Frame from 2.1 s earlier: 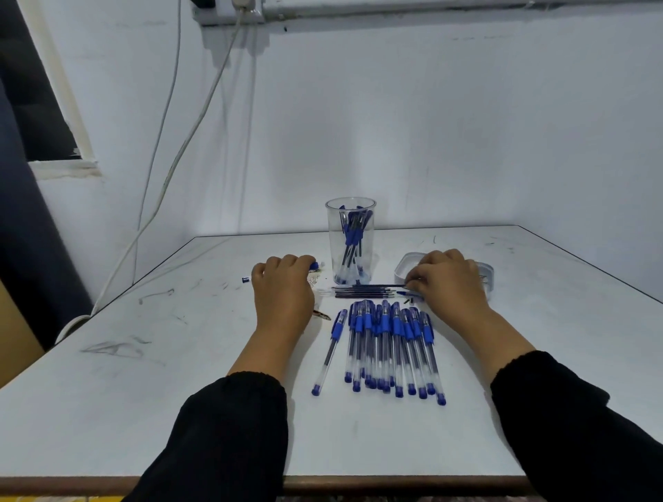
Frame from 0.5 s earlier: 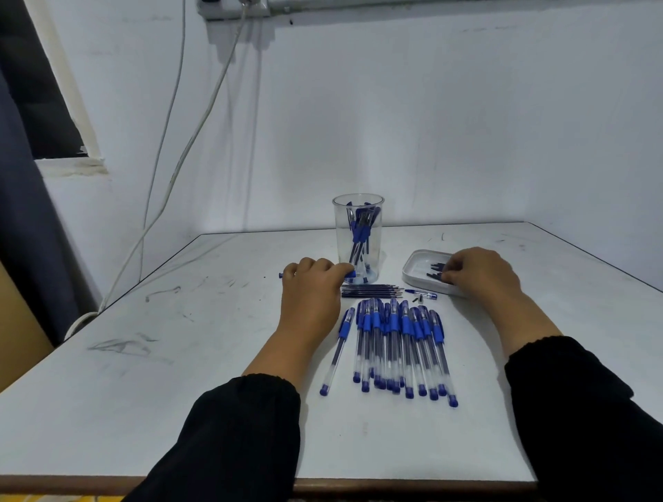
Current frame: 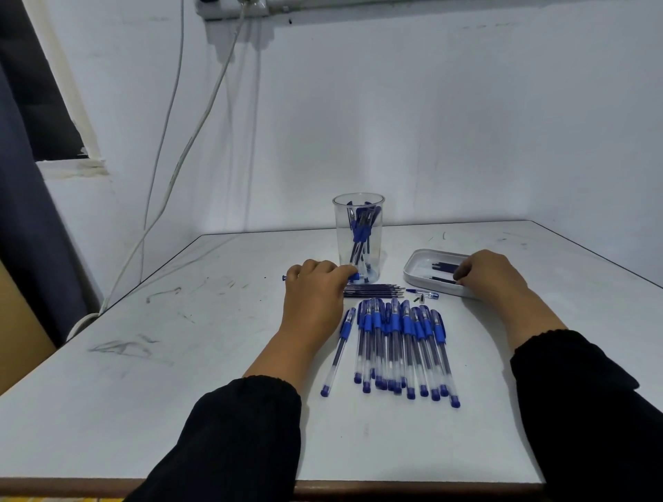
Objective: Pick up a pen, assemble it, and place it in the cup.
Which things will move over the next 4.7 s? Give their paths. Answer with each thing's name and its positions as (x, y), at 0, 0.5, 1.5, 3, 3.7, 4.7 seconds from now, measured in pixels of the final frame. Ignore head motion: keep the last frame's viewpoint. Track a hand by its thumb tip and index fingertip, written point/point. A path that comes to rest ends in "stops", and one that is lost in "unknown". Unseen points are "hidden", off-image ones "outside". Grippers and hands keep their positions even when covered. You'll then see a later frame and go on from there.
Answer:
clear pen with blue grip: (322, 277) (324, 277) (327, 276) (329, 277) (332, 277) (336, 278)
thin ink refill: (452, 281) (445, 264) (404, 271) (389, 275) (370, 276) hidden
left hand: (337, 275)/(352, 262) (340, 275)/(354, 264) (344, 274)/(355, 260) (350, 274)/(357, 263) (354, 275)/(360, 264) (354, 277)/(363, 267)
right hand: (457, 282)/(455, 278) (455, 263)/(442, 263) (432, 269)/(399, 270) (404, 278)/(394, 257) (398, 273)/(389, 274) (415, 287)/(413, 286)

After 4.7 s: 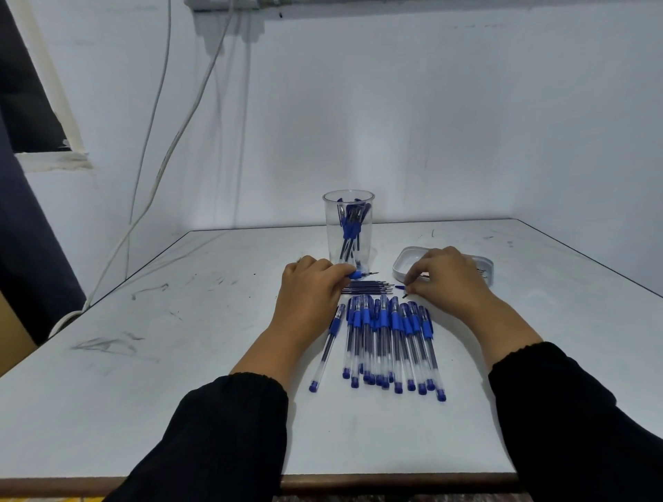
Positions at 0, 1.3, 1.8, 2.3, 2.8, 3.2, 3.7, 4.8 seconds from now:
small metal pen tip: (409, 293) (375, 269) (375, 269) (374, 270) (376, 270) (375, 269) (373, 270) hidden
clear pen cap with blue clip: (409, 289) hidden hidden hidden hidden hidden (411, 289) (375, 269)
right hand: (403, 284)/(402, 283) (376, 261)/(373, 270) (377, 261)/(373, 270) (374, 266)/(372, 271) (376, 252)/(374, 278) (387, 251)/(383, 266) (410, 285)/(409, 279) (377, 275)/(372, 264)

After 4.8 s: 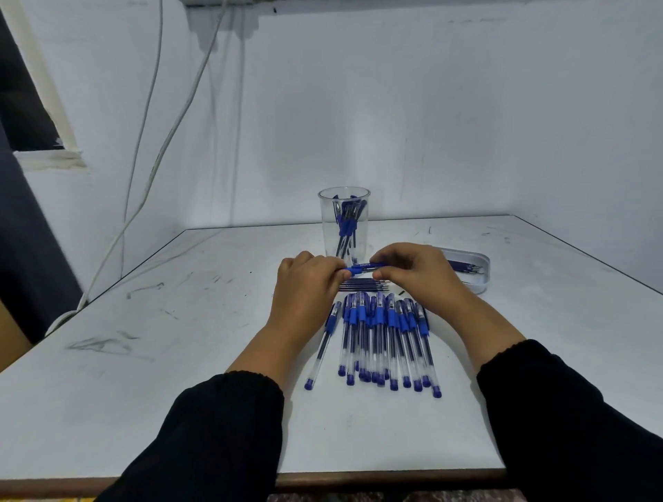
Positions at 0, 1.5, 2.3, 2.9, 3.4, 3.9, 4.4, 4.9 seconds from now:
clear pen with blue grip: (331, 270) (354, 186) (342, 228) hidden hidden hidden hidden hidden
clear pen with blue grip: (323, 347) (323, 347) (323, 347) (322, 346) (320, 342) (294, 312) (321, 295) (316, 296)
clear pen cap with blue clip: (371, 266) (375, 162) hidden hidden hidden hidden hidden hidden
clear pen cap with blue clip: (336, 309) (336, 309) (336, 309) (335, 308) (328, 305) (333, 293) (366, 283) (369, 287)
left hand: (345, 265)/(344, 261) (346, 218)/(318, 201) (336, 233)/(316, 217) (335, 309)/(326, 313) (324, 301)/(320, 304) (322, 289)/(322, 290) (361, 286)/(360, 287) (363, 284)/(368, 269)
right hand: (372, 272)/(368, 261) (376, 164)/(372, 151) (353, 190)/(352, 180) (406, 282)/(398, 282) (405, 286)/(397, 290) (403, 283)/(396, 282) (367, 289)/(362, 283) (376, 287)/(373, 281)

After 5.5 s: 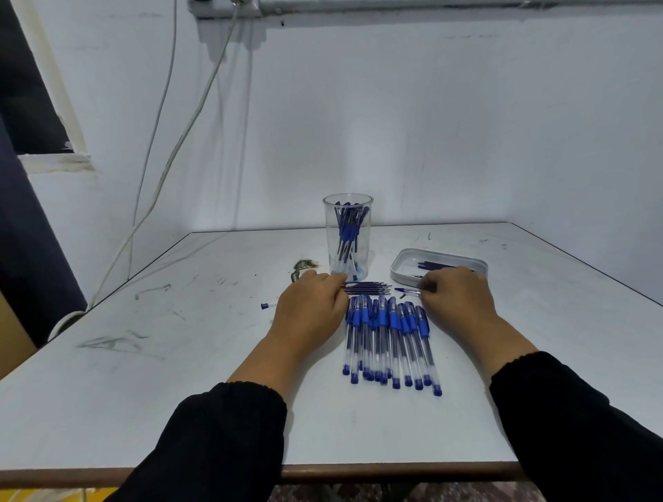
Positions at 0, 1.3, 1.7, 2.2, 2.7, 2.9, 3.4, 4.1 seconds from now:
clear pen with blue grip: (305, 296) (323, 285) (323, 285) (323, 285) (317, 284) stops
small metal pen tip: hidden (367, 283) (368, 283) (369, 285) (389, 272) (407, 275) (409, 292) hidden
left hand: (338, 283)/(347, 270) (352, 282)/(352, 279) (352, 283)/(352, 281) (353, 282)/(351, 280) (347, 280)/(346, 278) (343, 282)/(344, 276) (341, 284)/(344, 276) (337, 280)/(341, 273)
right hand: (428, 285)/(416, 287) (366, 279)/(364, 276) (368, 283)/(365, 277) (367, 284)/(365, 270) (391, 276)/(389, 267) (409, 276)/(406, 270) (413, 288)/(405, 288) (384, 283)/(384, 277)

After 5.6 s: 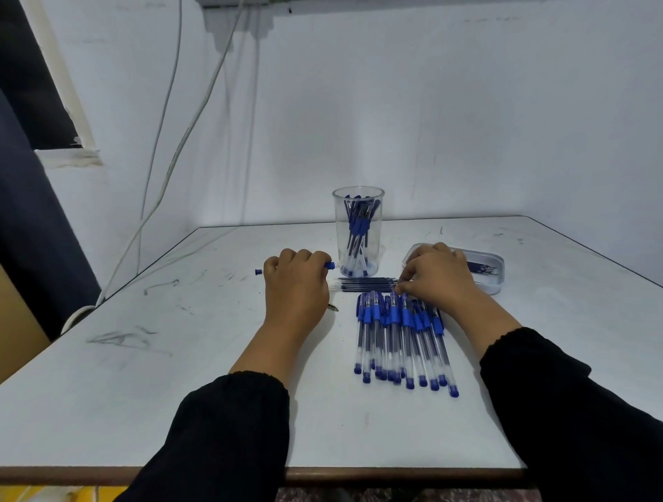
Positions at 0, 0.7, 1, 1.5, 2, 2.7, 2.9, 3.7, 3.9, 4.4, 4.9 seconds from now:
clear pen with blue grip: (296, 269) (298, 269) (297, 270) (298, 271) (311, 276) (312, 277) (312, 277) (320, 277) stops
thin ink refill: hidden hidden hidden hidden (448, 276) (445, 275) (444, 274) (393, 266) stops
left hand: (317, 263)/(325, 255) (319, 265)/(327, 256) (319, 264)/(327, 255) (320, 265)/(328, 257) (335, 271)/(343, 264) (337, 271)/(344, 266) (337, 272)/(345, 266) (336, 271)/(349, 258) stops
right hand: (391, 285)/(398, 279) (391, 284)/(400, 281) (391, 283)/(399, 281) (394, 279)/(399, 275) (455, 268)/(452, 275) (455, 275)/(445, 276) (453, 272)/(446, 273) (412, 263)/(388, 265) stops

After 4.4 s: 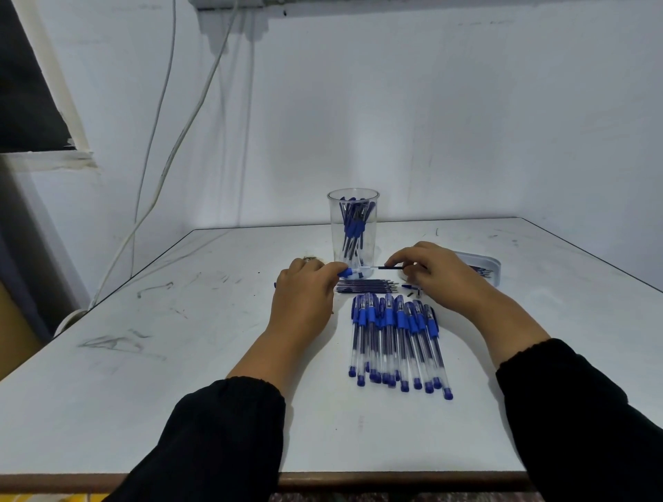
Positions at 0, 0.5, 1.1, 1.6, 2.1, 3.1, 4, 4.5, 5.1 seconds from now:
small metal pen tip: (418, 293) (418, 293) (418, 293) (418, 293) (418, 293) (418, 293) (417, 291) (392, 267) (372, 273)
thin ink refill: (391, 268) (390, 272) (390, 269) (390, 271) (390, 268) (369, 273) hidden hidden hidden
right hand: (410, 265)/(385, 266) (408, 266)/(384, 268) (408, 264)/(385, 266) (409, 265)/(384, 268) (408, 265)/(384, 265) (400, 275)/(401, 271) (413, 287)/(411, 282) (391, 266)/(391, 261) (374, 267)/(372, 271)

